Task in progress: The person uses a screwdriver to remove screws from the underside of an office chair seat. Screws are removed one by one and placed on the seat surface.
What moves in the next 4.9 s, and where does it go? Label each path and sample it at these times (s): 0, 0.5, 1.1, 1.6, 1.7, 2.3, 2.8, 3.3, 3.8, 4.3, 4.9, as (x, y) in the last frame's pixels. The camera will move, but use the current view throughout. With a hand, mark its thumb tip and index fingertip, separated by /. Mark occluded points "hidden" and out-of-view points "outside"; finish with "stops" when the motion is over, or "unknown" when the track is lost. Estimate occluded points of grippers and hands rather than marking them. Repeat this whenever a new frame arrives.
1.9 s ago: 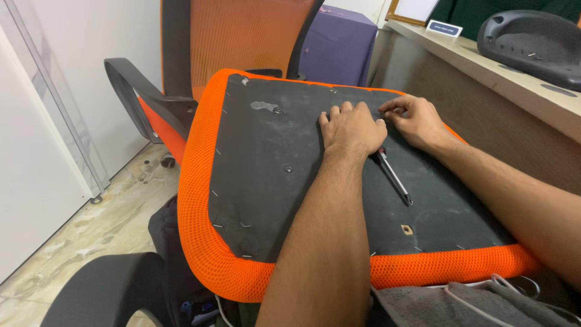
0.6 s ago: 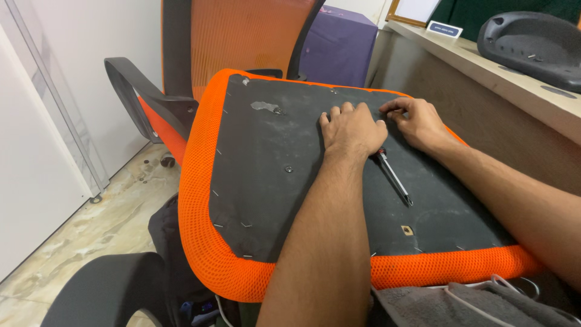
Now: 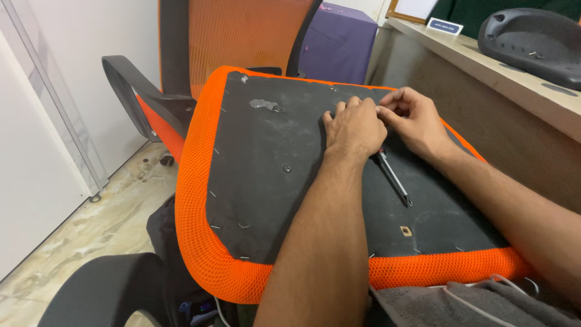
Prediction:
red and black handled screwdriver: (381, 156) (381, 156) (386, 152) (387, 137) (389, 134) (397, 124) (403, 119) (398, 110) (380, 108) (372, 96) (316, 86)
left hand: (376, 118)/(371, 112) (373, 108)/(361, 105) (361, 104)/(354, 101) (372, 135)/(358, 115) (377, 148)/(363, 126) (388, 145)/(378, 125) (382, 132)/(368, 104) (380, 170)/(351, 128) (374, 239)/(341, 152) (299, 186)/(312, 168) (296, 190)/(292, 158)
right hand: (380, 110)/(381, 106) (378, 114)/(371, 101) (365, 145)/(367, 98) (373, 137)/(378, 105) (375, 132)/(386, 106) (390, 122)/(395, 106) (397, 113)/(408, 91) (400, 94)/(406, 75) (383, 86)/(367, 73) (369, 77)/(362, 73) (320, 67)/(318, 60)

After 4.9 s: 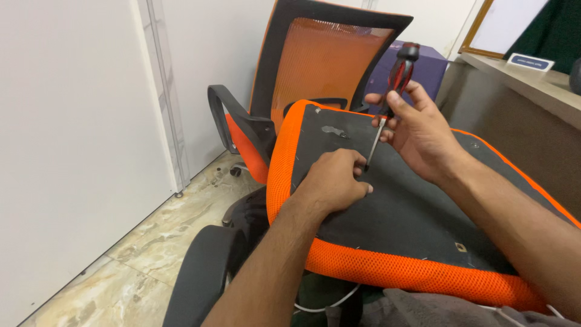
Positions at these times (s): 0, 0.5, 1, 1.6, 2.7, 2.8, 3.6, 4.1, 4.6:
red and black handled screwdriver: (387, 109) (377, 120) (388, 124) (388, 126) (381, 124) (380, 124) (373, 121) stops
left hand: (363, 190)/(360, 165) (356, 173)/(358, 169) (344, 177)/(355, 158) (341, 176)/(352, 154) (352, 169)/(359, 160) (352, 168)/(356, 163) (357, 170)/(350, 167) stops
right hand: (393, 94)/(391, 89) (370, 123)/(366, 119) (383, 120)/(371, 119) (385, 122)/(371, 122) (371, 133)/(359, 117) (371, 133)/(360, 117) (373, 128)/(368, 127) (372, 133)/(368, 128) (374, 128)/(367, 128)

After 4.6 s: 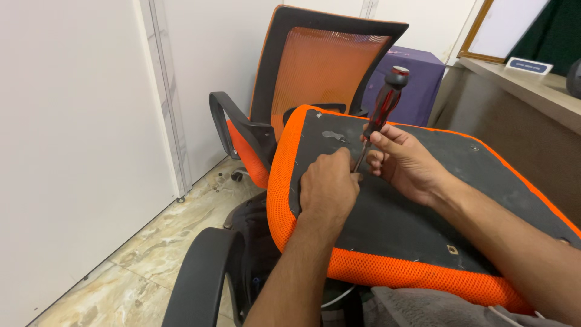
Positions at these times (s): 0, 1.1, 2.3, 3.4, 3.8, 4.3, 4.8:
left hand: (360, 178)/(348, 173) (355, 176)/(350, 174) (356, 174)/(351, 174) (358, 174)/(349, 172) (357, 176)/(345, 172) (350, 188)/(349, 178) (355, 184)/(348, 175)

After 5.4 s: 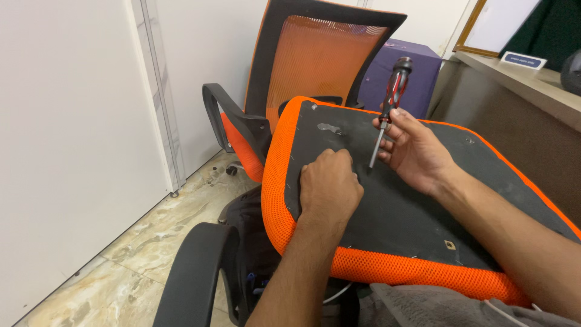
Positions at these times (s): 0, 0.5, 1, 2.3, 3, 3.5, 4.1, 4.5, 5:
red and black handled screwdriver: (386, 114) (381, 131) (376, 135) (377, 121) (377, 121) (378, 119) (378, 117) (382, 120) (385, 119)
left hand: (351, 179)/(347, 167) (352, 184)/(354, 173) (352, 182)/(352, 172) (347, 183)/(348, 147) (319, 151)/(319, 126) (327, 158)/(337, 136) (353, 170)/(355, 165) (355, 171)/(353, 166) (347, 176)/(348, 157)
right hand: (393, 109)/(391, 116) (384, 121)/(378, 134) (380, 126)/(377, 142) (386, 118)/(381, 118) (387, 119)/(379, 116) (387, 120)/(380, 113) (384, 121)/(376, 118) (382, 124)/(371, 116) (388, 119)/(377, 111)

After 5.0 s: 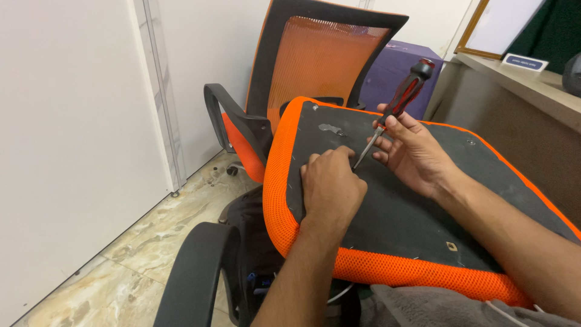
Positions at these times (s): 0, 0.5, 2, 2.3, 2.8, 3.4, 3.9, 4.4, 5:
red and black handled screwdriver: (388, 119) (386, 120) (383, 119) (383, 120) (383, 119) (380, 117) (382, 118) (397, 124) (394, 140)
left hand: (349, 176)/(351, 156) (336, 177)/(342, 154) (351, 172)/(349, 169) (348, 170)/(348, 167) (347, 174)/(346, 172) (348, 175)/(347, 172) (351, 179)/(346, 173) (352, 181)/(348, 172) (358, 177)/(351, 162)
right hand: (391, 119)/(380, 110) (392, 118)/(382, 108) (387, 124)/(380, 120) (386, 126)/(378, 116) (388, 122)/(383, 126) (389, 122)/(378, 122) (394, 116)/(370, 114) (393, 112)/(368, 124) (381, 128)/(365, 134)

